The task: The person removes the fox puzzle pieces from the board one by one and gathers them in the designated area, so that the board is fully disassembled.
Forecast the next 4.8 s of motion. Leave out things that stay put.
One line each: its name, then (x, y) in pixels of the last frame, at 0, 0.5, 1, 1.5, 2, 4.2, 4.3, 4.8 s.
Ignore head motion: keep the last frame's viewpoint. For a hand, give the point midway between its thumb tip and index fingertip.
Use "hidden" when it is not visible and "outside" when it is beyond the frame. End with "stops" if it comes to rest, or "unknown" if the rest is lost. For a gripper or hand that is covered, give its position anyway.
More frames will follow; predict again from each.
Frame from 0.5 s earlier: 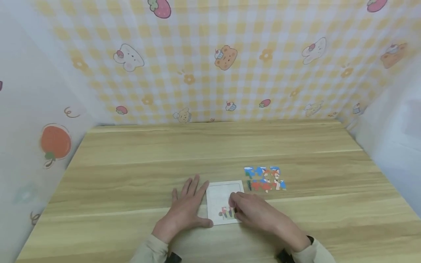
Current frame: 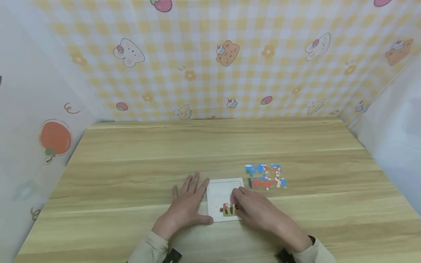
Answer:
puzzle piece with fox legs: (229, 210) (229, 211) (229, 210) (228, 210) (232, 203) (272, 193) (272, 193) (271, 196)
right hand: (234, 210) (233, 210) (234, 210) (235, 209) (238, 203) (279, 194) (279, 195) (279, 198)

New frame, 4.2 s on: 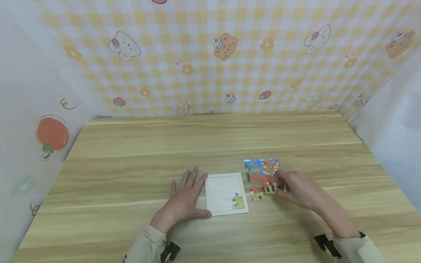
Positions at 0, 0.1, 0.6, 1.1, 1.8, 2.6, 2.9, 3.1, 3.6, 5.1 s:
right hand: (276, 189) (277, 190) (277, 193) (274, 195) (274, 194) (276, 195) (275, 195) (276, 195) (276, 195) (238, 204)

